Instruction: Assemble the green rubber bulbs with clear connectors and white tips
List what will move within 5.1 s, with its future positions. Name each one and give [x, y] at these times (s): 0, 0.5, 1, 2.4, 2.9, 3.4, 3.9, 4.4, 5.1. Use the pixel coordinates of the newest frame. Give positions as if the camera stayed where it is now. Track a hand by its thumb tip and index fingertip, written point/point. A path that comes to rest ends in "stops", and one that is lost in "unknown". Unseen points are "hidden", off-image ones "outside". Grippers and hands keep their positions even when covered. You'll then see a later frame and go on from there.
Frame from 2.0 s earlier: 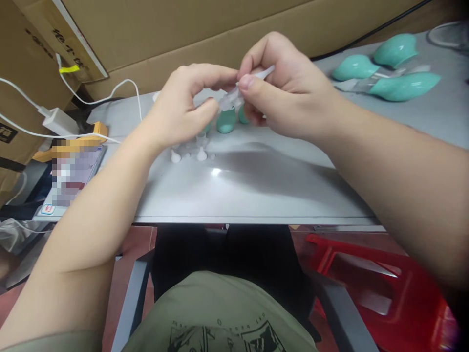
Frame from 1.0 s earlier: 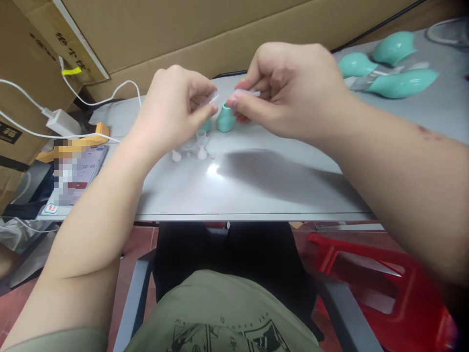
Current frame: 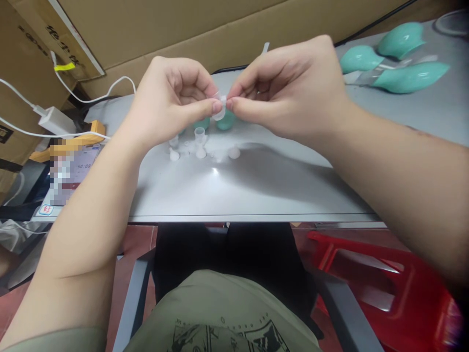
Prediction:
white nozzle tip: [234, 153] [234, 153] [234, 153] [234, 153] [234, 153] [232, 149] [227, 92] [224, 92] [227, 85]
clear plastic connector: [218, 108] [218, 113] [219, 111] [228, 132] stops
left hand: [255, 115]/[219, 109] [245, 118]/[220, 111] [246, 122]/[223, 110] [229, 132]/[229, 135] [223, 136]/[226, 135] [229, 142]/[227, 148] [277, 112]/[278, 99] [232, 106]/[217, 118] [234, 84]/[217, 115]
right hand: [209, 111]/[231, 110] [209, 109]/[234, 112] [212, 114]/[233, 109] [251, 135]/[247, 133] [255, 131]/[246, 130] [254, 110]/[242, 112] [216, 93]/[227, 86] [207, 81]/[233, 94] [226, 76]/[238, 80]

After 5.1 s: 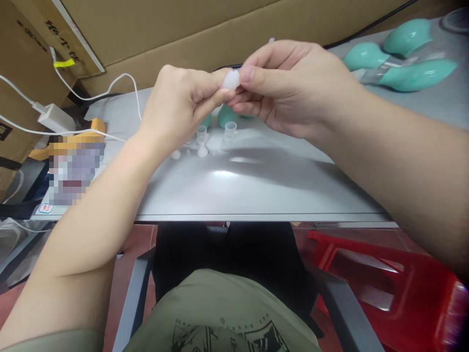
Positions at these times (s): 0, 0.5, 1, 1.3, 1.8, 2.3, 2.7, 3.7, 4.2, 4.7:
white nozzle tip: [231, 80] [227, 83] [234, 85] [232, 89] [223, 131] [226, 150] stops
green rubber bulb: [248, 114] [248, 114] [248, 114] [248, 114] [248, 114] [248, 114] [250, 103] [230, 92] [243, 85] [244, 65]
white nozzle tip: [271, 41] [271, 41] [271, 41] [271, 41] [271, 41] [271, 41] [265, 55] [296, 40] [321, 25] outside
clear plastic connector: [257, 78] [257, 78] [257, 78] [257, 78] [257, 78] [257, 78] [257, 80] [251, 75] [270, 68] outside
left hand: [238, 79]/[219, 112] [229, 92]/[208, 115] [236, 95]/[227, 112] [230, 98]/[224, 112] [217, 132]/[222, 135] [211, 147]/[218, 151] [220, 134]/[233, 129] [252, 96]/[251, 104] [272, 90]/[277, 109] [261, 76]/[283, 65]
right hand: [229, 72]/[241, 75] [235, 80]/[238, 77] [235, 78]/[245, 78] [233, 88]/[236, 79] [255, 139]/[247, 137] [247, 143]/[249, 139] [240, 76]/[263, 56] [238, 53]/[261, 69] [259, 41]/[290, 63] outside

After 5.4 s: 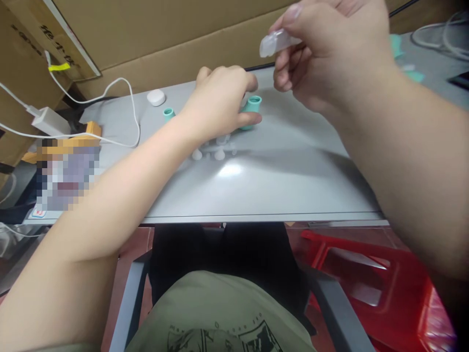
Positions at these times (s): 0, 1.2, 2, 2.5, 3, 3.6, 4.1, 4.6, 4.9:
green rubber bulb: [250, 110] [245, 120] stops
white nozzle tip: [295, 37] [241, 72] [251, 146] stops
clear plastic connector: [273, 43] [231, 93] [228, 87] [229, 96] [227, 93] [227, 99] [229, 98] [228, 101] [230, 112]
left hand: [245, 124]/[249, 103] [254, 112]/[246, 106] [254, 119]/[253, 64] [353, 142]/outside [247, 96]/[223, 87] [262, 87]/[227, 96] [261, 97]/[232, 94] [259, 100]/[232, 93] [266, 97]/[237, 105]
right hand: [279, 16]/[275, 37] [215, 85]/[239, 81] [251, 150]/[254, 149] [217, 95]/[239, 93] [231, 85]/[231, 90] [241, 90]/[236, 100] [239, 92]/[238, 97] [217, 108]/[244, 98] [232, 108]/[240, 109]

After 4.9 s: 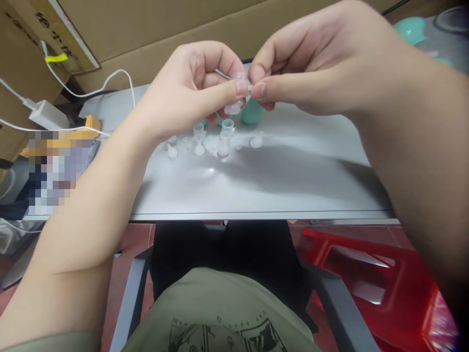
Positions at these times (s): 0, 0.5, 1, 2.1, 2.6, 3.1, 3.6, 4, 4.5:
white nozzle tip: [256, 142] [256, 142] [256, 142] [261, 95] [253, 63] [255, 63] [241, 51] [242, 43] [243, 51]
clear plastic connector: [235, 99] [239, 109] [242, 123] [248, 124] stops
left hand: [277, 81]/[243, 92] [274, 83]/[246, 104] [247, 121]/[243, 124] [264, 86]/[261, 92] [277, 54]/[264, 29] [257, 55]/[251, 65] [249, 44]/[236, 55] [245, 37]/[239, 46] [248, 44]/[240, 49]
right hand: [237, 95]/[246, 98] [264, 111]/[269, 103] unknown

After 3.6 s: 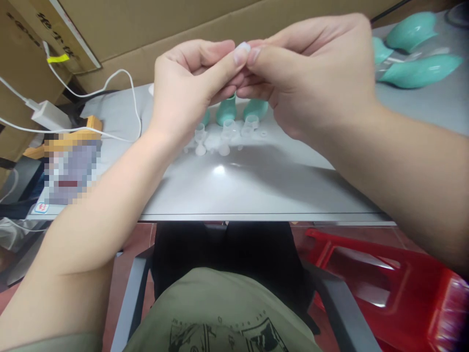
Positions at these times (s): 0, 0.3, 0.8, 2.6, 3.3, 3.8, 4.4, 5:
white nozzle tip: [243, 52] [244, 44] [245, 52] [258, 145] [253, 147] stops
left hand: [250, 44]/[238, 55] [246, 36]/[240, 46] [249, 44]/[241, 49] [243, 147]/[259, 152] [196, 86]/[178, 90] [195, 118]/[190, 120] [168, 154]/[172, 152] [166, 150]/[166, 155]
right hand: [243, 53]/[241, 66] [243, 47]/[249, 48] [245, 42]/[246, 52] [247, 84]/[258, 100] [247, 96]/[272, 105] [234, 119]/[243, 117] [192, 147]/[200, 151] [198, 137]/[199, 153]

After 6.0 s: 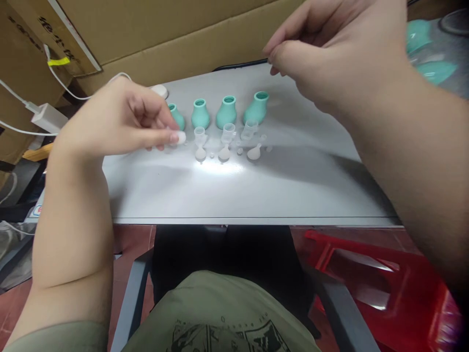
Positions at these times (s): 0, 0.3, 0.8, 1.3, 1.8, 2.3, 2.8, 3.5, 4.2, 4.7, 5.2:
white nozzle tip: [178, 138] [205, 102] [213, 114] [212, 112] [211, 111] [212, 112] [214, 113] [216, 121] [212, 119] [176, 162] [177, 160]
left hand: [186, 142]/[178, 139] [210, 115]/[184, 117] [236, 127]/[220, 110] [232, 126]/[219, 109] [230, 128]/[222, 105] [225, 126]/[219, 111] [221, 120]/[216, 115] [221, 124]/[218, 127] [217, 140]/[226, 108] [181, 174]/[173, 161] [190, 132]/[192, 132]
right hand: [276, 58]/[260, 54] [235, 84]/[233, 83] [219, 113]/[219, 99] [214, 111]/[218, 106] [216, 113]/[216, 105] [208, 114]/[218, 107] [207, 125]/[224, 107] [208, 126]/[226, 114] [202, 126]/[219, 115] [205, 114]/[228, 115] [217, 108]/[229, 116]

